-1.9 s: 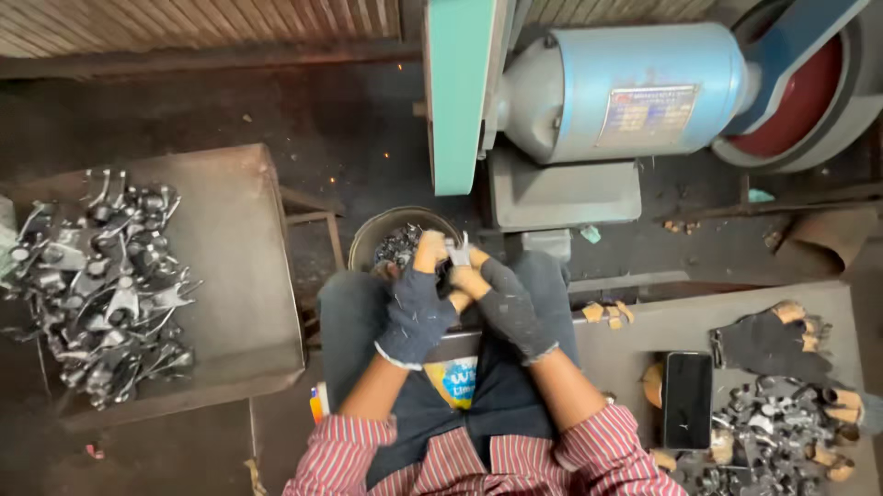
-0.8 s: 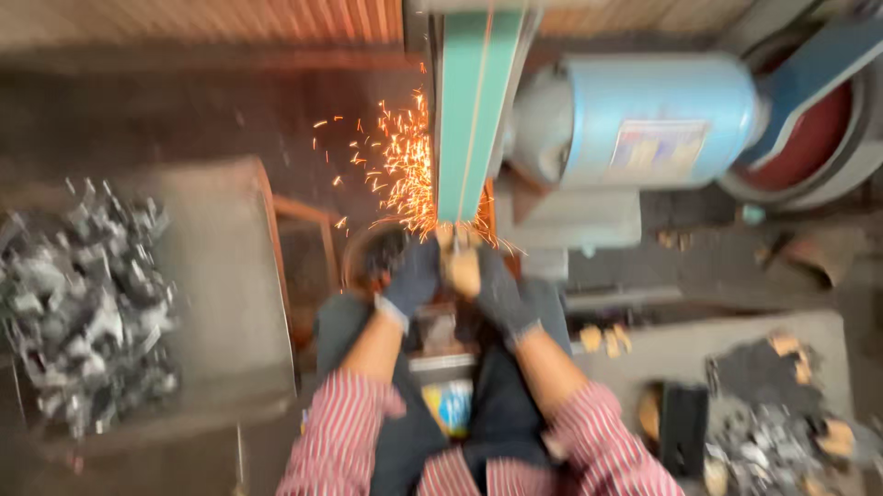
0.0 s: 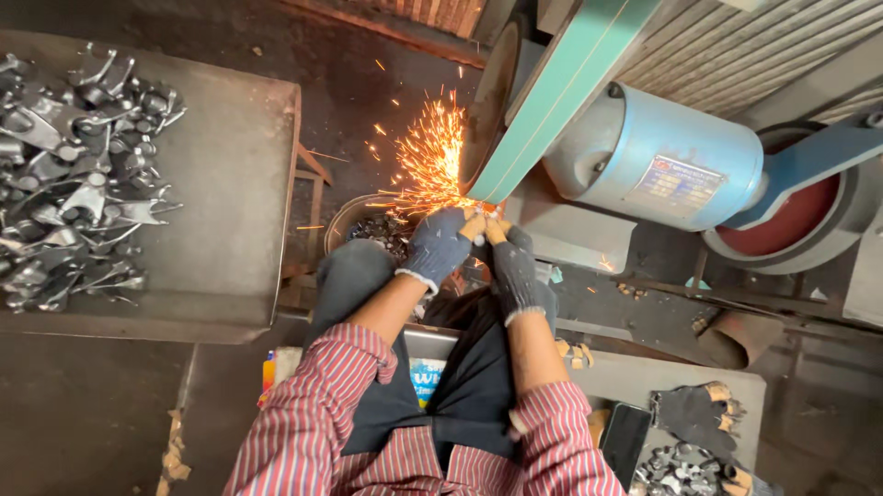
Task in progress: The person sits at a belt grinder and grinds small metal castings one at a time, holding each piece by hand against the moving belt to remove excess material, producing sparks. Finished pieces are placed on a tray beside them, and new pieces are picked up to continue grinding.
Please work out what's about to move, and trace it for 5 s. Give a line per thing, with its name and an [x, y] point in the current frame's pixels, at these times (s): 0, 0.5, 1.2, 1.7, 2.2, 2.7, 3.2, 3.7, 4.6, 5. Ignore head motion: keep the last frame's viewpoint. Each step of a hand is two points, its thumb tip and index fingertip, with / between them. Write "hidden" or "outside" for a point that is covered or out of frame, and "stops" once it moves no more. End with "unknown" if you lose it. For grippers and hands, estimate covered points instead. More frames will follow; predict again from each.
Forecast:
small forked metal casting: [486, 214] [507, 205] hidden hidden hidden hidden hidden hidden hidden hidden
small forked metal casting: hidden hidden [365, 223] [459, 252] [460, 204] [479, 204] [482, 233] [467, 204] [468, 200] [485, 204]
left hand: [483, 223]/[479, 227] [495, 225]/[486, 215] [348, 236]/[344, 222] [457, 257]/[455, 254] [452, 217]/[455, 211] [471, 203]/[472, 200] [463, 257]/[475, 234] [470, 213]/[465, 214] [465, 208]/[468, 199] [479, 205]/[479, 201]
right hand: [489, 222]/[480, 226] [520, 203]/[507, 195] [409, 257]/[411, 233] [465, 256]/[440, 251] [468, 216]/[458, 215] [488, 207]/[478, 202] [480, 241]/[495, 220] [477, 209]/[470, 214] [471, 201]/[466, 201] [493, 204]/[485, 199]

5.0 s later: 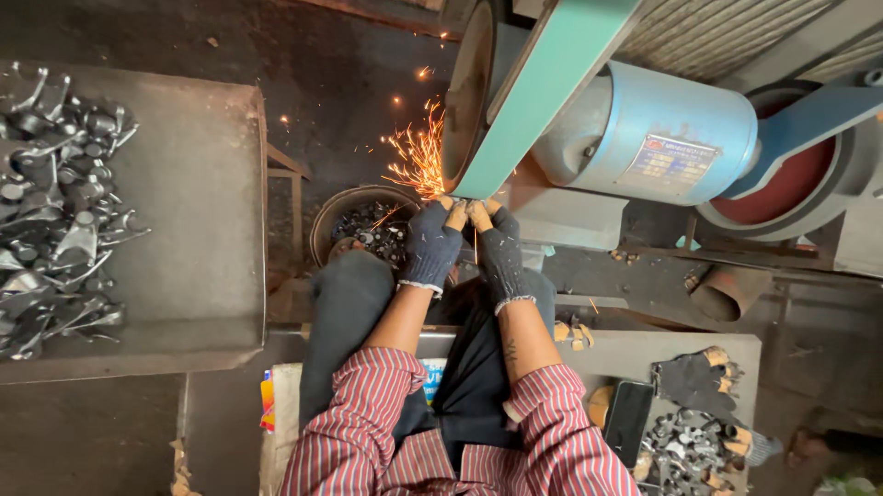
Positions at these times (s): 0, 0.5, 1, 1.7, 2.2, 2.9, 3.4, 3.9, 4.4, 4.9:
small forked metal casting: [468, 203] [483, 204] [464, 248] [455, 213] [458, 273] [445, 207] [459, 244] [441, 206] [488, 196] hidden
left hand: [462, 205]/[461, 199] [480, 207]/[473, 206] [467, 286]/[465, 231] [462, 237]/[473, 214] [469, 305]/[443, 238] [456, 231]/[460, 215] [454, 234]/[467, 226] [443, 210]/[440, 205] [496, 231]/[504, 218] [103, 238]/[92, 223]
right hand: [476, 202]/[467, 197] [493, 205]/[478, 202] [470, 279]/[470, 254] [451, 215]/[440, 215] [450, 284]/[437, 263] [439, 214]/[435, 215] [459, 261]/[457, 225] [447, 204]/[437, 209] [483, 197]/[480, 197] [441, 261]/[438, 244]

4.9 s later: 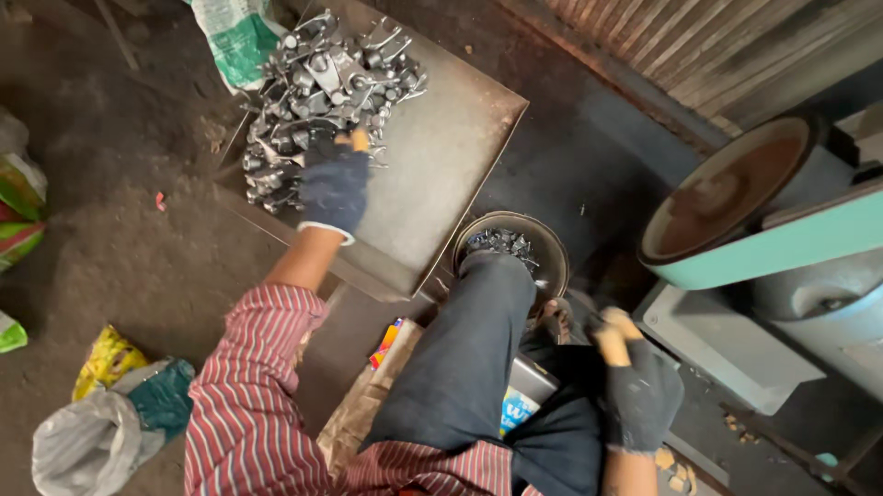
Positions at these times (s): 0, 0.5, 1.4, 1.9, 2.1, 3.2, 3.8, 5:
small forked metal casting: hidden [375, 133] [621, 267] [652, 291] [640, 277] [631, 274] [637, 283] [660, 295]
left hand: [362, 163]/[360, 149] [367, 152]/[367, 141] [602, 276]/[590, 265] [647, 292]/[644, 284] [633, 278]/[628, 276] [628, 289]/[626, 281] [621, 287]/[633, 292] [658, 306]/[651, 304]
right hand: [604, 325]/[606, 308] [520, 365]/[533, 338] [643, 259]/[623, 255] [667, 293]/[643, 293] [648, 285]/[635, 278] [636, 285]/[630, 285] [637, 285]/[625, 286] [674, 327]/[658, 311]

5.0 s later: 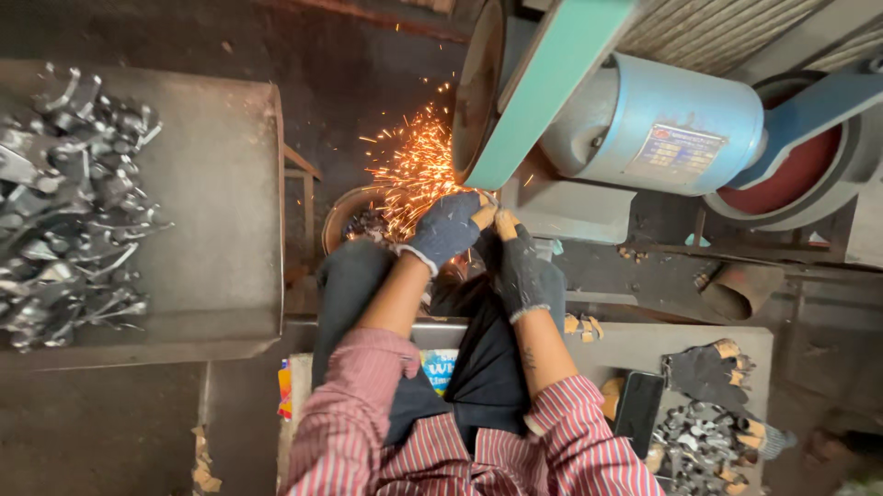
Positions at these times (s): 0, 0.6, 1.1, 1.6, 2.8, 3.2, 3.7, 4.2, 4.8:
small forked metal casting: [490, 201] [470, 214] [465, 208] [471, 272] [467, 238] [449, 201] [501, 191] [421, 239] hidden
left hand: [490, 212]/[487, 213] [476, 221]/[485, 214] [476, 227]/[483, 210] [492, 305]/[482, 252] [474, 259]/[479, 222] [449, 198]/[448, 197] [498, 211]/[495, 217] [222, 218]/[226, 211] [413, 267]/[408, 243]
right hand: [513, 221]/[498, 214] [469, 231]/[467, 195] [462, 214]/[454, 212] [485, 271]/[459, 261] [483, 237]/[468, 218] [457, 197]/[446, 197] [518, 198]/[503, 197] [508, 229]/[500, 218] [433, 260]/[429, 238]

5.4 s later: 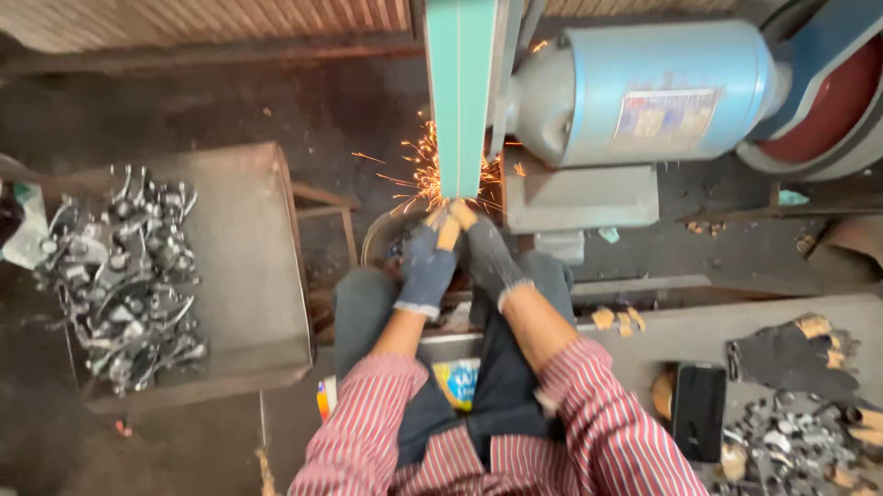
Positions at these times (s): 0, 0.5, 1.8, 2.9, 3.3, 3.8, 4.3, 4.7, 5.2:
small forked metal casting: [453, 205] [476, 201] [468, 205] [469, 201] [491, 201] [481, 227] [466, 308] [468, 289] [470, 287]
left hand: [454, 221]/[453, 205] [471, 205]/[474, 201] [471, 218]/[467, 207] [459, 206]/[462, 205] [484, 202]/[487, 206] [478, 244]/[481, 236] [479, 329]/[465, 308] [474, 326]/[463, 305] [480, 321]/[476, 278]
right hand: [456, 206]/[438, 214] [487, 206]/[479, 204] [474, 209]/[474, 212] [476, 204]/[472, 207] [501, 197]/[492, 201] [500, 271]/[481, 253] [461, 310]/[467, 290] [472, 313]/[480, 292] [469, 308]/[479, 275]

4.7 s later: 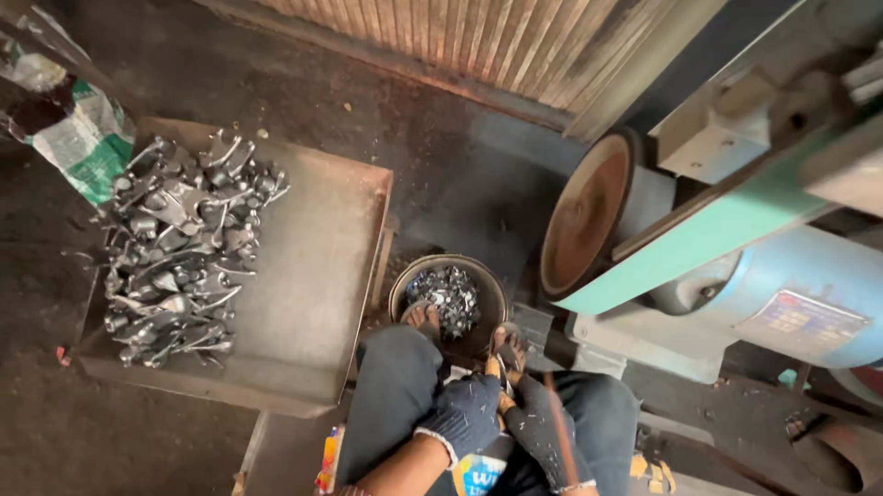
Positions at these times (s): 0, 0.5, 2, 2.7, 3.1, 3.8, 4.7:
small forked metal casting: [502, 373] [536, 395] [553, 385] [541, 302] [560, 334] [584, 314] hidden
left hand: [495, 413]/[489, 386] [532, 433]/[544, 388] [556, 433]/[576, 402] [526, 318]/[526, 317] [548, 352]/[557, 319] [585, 345]/[588, 340] [391, 308]/[384, 288]
right hand: [502, 402]/[514, 381] [535, 422]/[546, 384] [551, 421]/[555, 367] [552, 307]/[543, 298] [557, 338]/[545, 332] [574, 320]/[571, 315] [475, 367]/[467, 342]

